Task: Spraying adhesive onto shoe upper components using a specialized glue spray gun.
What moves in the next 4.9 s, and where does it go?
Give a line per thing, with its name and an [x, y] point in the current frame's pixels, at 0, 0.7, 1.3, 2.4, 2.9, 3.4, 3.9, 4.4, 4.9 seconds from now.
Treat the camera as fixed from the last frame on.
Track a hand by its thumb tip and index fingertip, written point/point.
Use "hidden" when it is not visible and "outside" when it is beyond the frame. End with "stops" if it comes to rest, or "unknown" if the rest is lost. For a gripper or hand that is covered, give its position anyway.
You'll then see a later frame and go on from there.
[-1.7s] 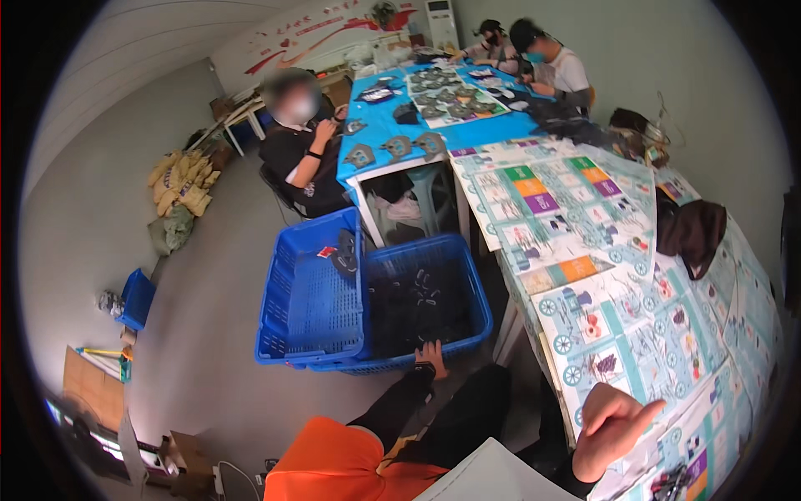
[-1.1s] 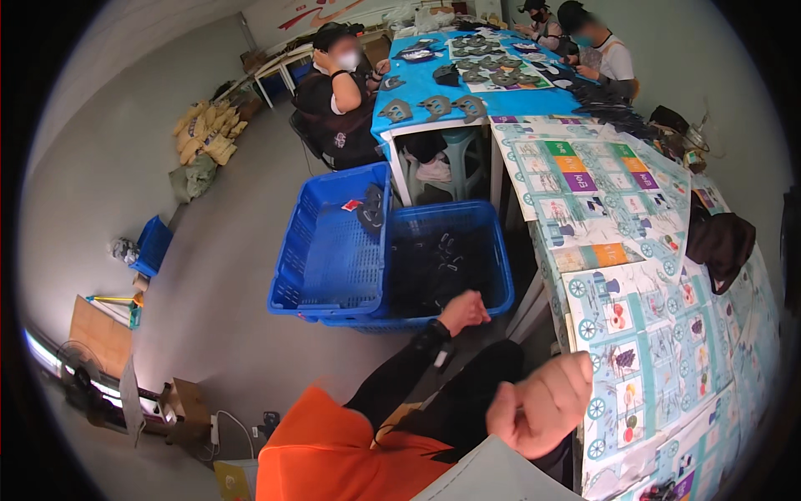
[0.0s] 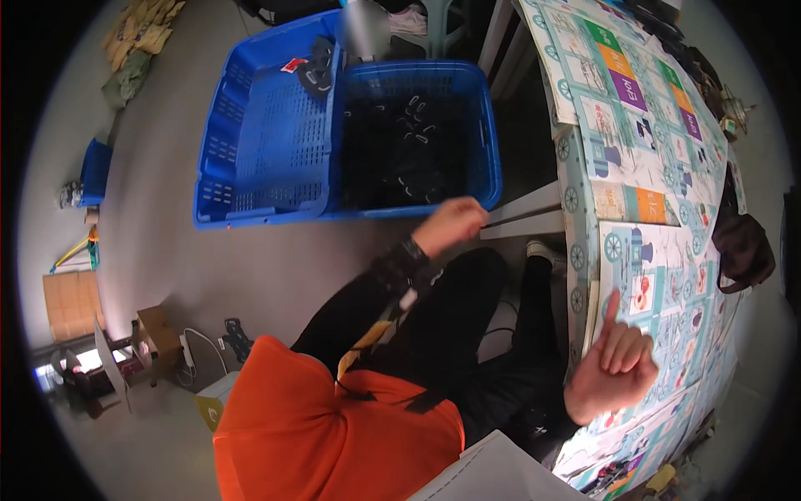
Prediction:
stack of gray shoe upper pieces: hidden [407, 156] [407, 155] [427, 151] [406, 136] [414, 129] [411, 120] [774, 281] [655, 251]
left hand: [481, 216]/[476, 223] [415, 173]/[410, 181] [411, 164]/[411, 177] [414, 146]/[423, 158] [400, 141]/[395, 149] [418, 141]/[404, 134] [396, 133]/[383, 118] [723, 238]/[732, 174] [679, 305]/[698, 265]
right hand: [650, 347]/[624, 367] [597, 341]/[612, 347] [603, 330]/[611, 333] [630, 390]/[588, 387] unknown

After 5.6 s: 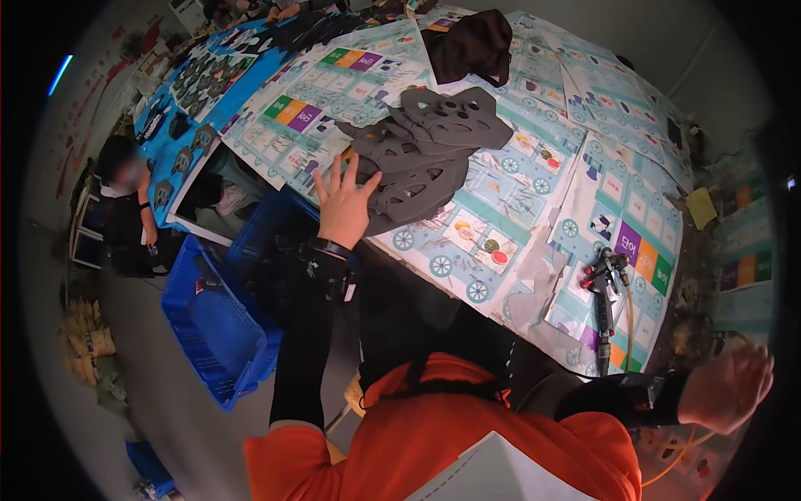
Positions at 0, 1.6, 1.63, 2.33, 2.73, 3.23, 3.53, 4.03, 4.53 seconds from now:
stack of gray shoe upper pieces: [419, 153] [407, 164] stops
black and red glue spray gun: [605, 282] [551, 268] [549, 267] [536, 257] [532, 258] [533, 271] [548, 272] [570, 262] [582, 244]
left hand: [361, 201]/[379, 171] [467, 244]/[465, 227] [466, 245]/[465, 227] [462, 244]/[463, 224] stops
right hand: [749, 380]/[757, 374] [539, 284]/[531, 269] [529, 277]/[527, 268] [523, 272]/[517, 260] [519, 273]/[513, 263] [520, 290]/[514, 277] [534, 292]/[528, 277] [554, 279]/[551, 267] [569, 262]/[565, 257]

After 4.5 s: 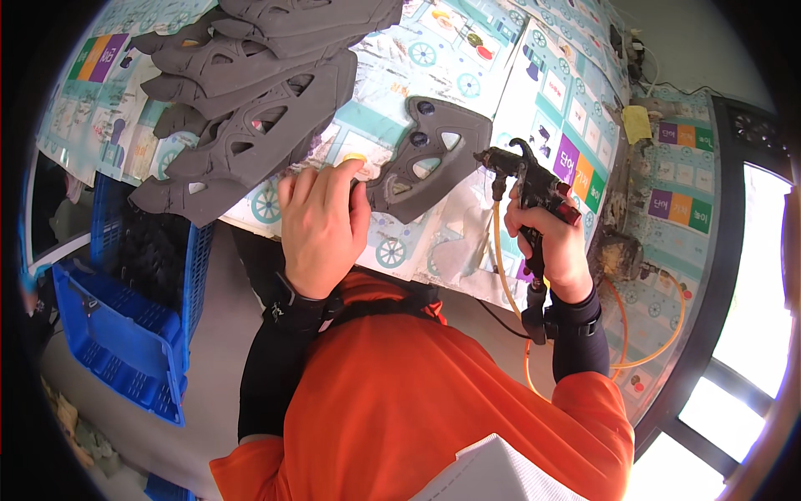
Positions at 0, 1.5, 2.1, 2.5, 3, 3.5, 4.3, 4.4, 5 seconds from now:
black and red glue spray gun: [536, 184] [519, 199] [498, 217] [488, 219] [561, 178] [542, 179] [565, 397] stops
left hand: [356, 186]/[359, 161] [357, 187]/[359, 161] [358, 188]/[359, 161] [357, 187]/[359, 162] [366, 203]/[363, 175] unknown
right hand: [522, 214]/[514, 203] [505, 227]/[499, 221] [482, 249]/[475, 229] [472, 254]/[462, 228] [553, 199]/[571, 169] [523, 194]/[552, 175] outside/[191, 366] unknown

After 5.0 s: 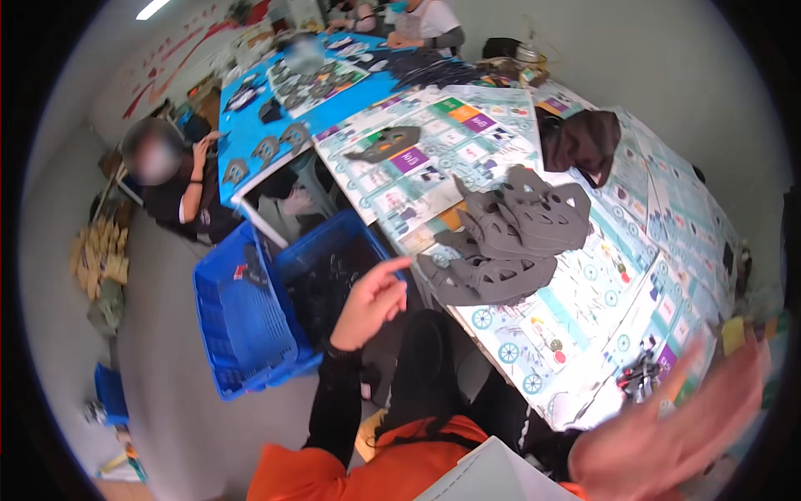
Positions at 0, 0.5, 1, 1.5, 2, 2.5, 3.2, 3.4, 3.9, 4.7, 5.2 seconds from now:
gray shoe upper piece: hidden hidden hidden hidden hidden hidden hidden hidden hidden [567, 225] [598, 326]
left hand: [403, 288]/[411, 262] [467, 387]/[484, 371] [496, 387]/[509, 374] [350, 323]/[354, 304] [429, 369]/[427, 355] [435, 365]/[432, 352] [436, 362]/[434, 351] [436, 343]/[434, 327] [505, 292]/[510, 284] [563, 196]/[556, 194] [557, 323]/[556, 318]
right hand: [702, 482]/[742, 356] [605, 429]/[626, 343] [671, 340]/[630, 360] [506, 371]/[501, 377] [636, 419]/[636, 374] [488, 456]/[524, 403] [427, 477]/[429, 469] [452, 455]/[474, 445] [656, 405]/[648, 417] [645, 385]/[655, 374] [639, 404]/[653, 385]

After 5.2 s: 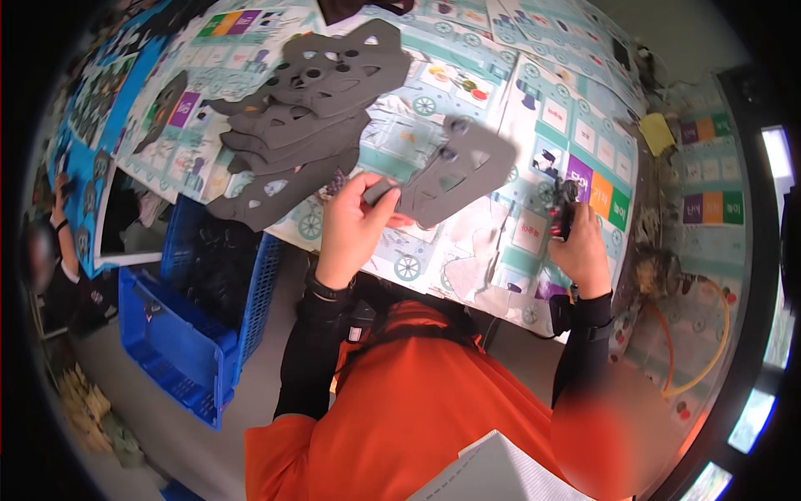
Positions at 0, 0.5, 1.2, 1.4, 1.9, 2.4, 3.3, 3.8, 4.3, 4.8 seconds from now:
gray shoe upper piece: [457, 173] [440, 189] [430, 182] stops
black and red glue spray gun: [564, 204] [517, 225] [470, 215] [468, 214] [465, 222] [477, 232] [518, 210] [529, 193] [518, 183] [507, 192]
left hand: [397, 193]/[395, 185] [382, 214]/[377, 203] [381, 216]/[381, 201] stops
right hand: [565, 238]/[574, 211] [514, 260]/[490, 233] [460, 243]/[455, 231] [459, 243]/[455, 230] [458, 252]/[452, 240] [470, 260]/[465, 249] [507, 238]/[502, 225] [519, 221]/[515, 211] [509, 210]/[504, 200] [499, 221]/[495, 214]

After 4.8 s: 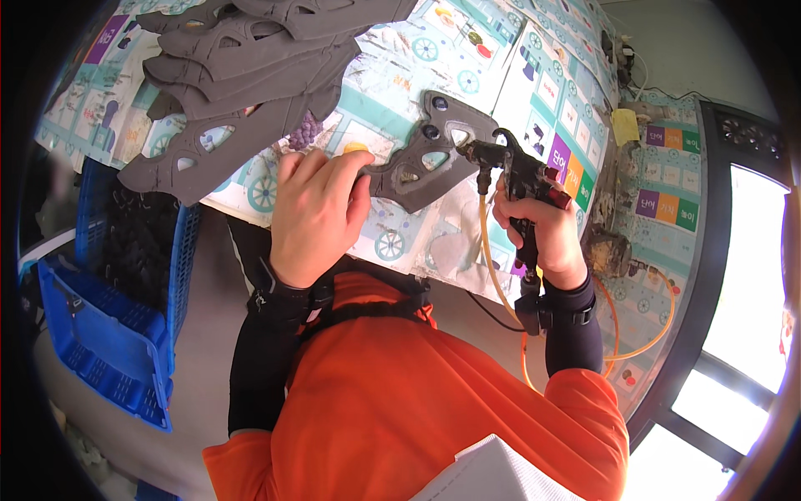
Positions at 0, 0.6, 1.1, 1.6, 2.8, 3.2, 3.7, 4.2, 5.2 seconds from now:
gray shoe upper piece: [439, 150] [436, 151] [438, 148] [439, 150] hidden [115, 41] [113, 38] [107, 42] hidden
black and red glue spray gun: [526, 174] [523, 186] [504, 197] [501, 209] [535, 184] [538, 186] [537, 185] [537, 184] [542, 193]
right hand: [511, 203]/[504, 193] [506, 217]/[500, 203] [493, 228]/[488, 223] [487, 241]/[478, 221] [539, 210]/[550, 191] [540, 206]/[549, 190] [535, 207]/[543, 190] [539, 206]/[546, 191] [533, 182]/[539, 153]

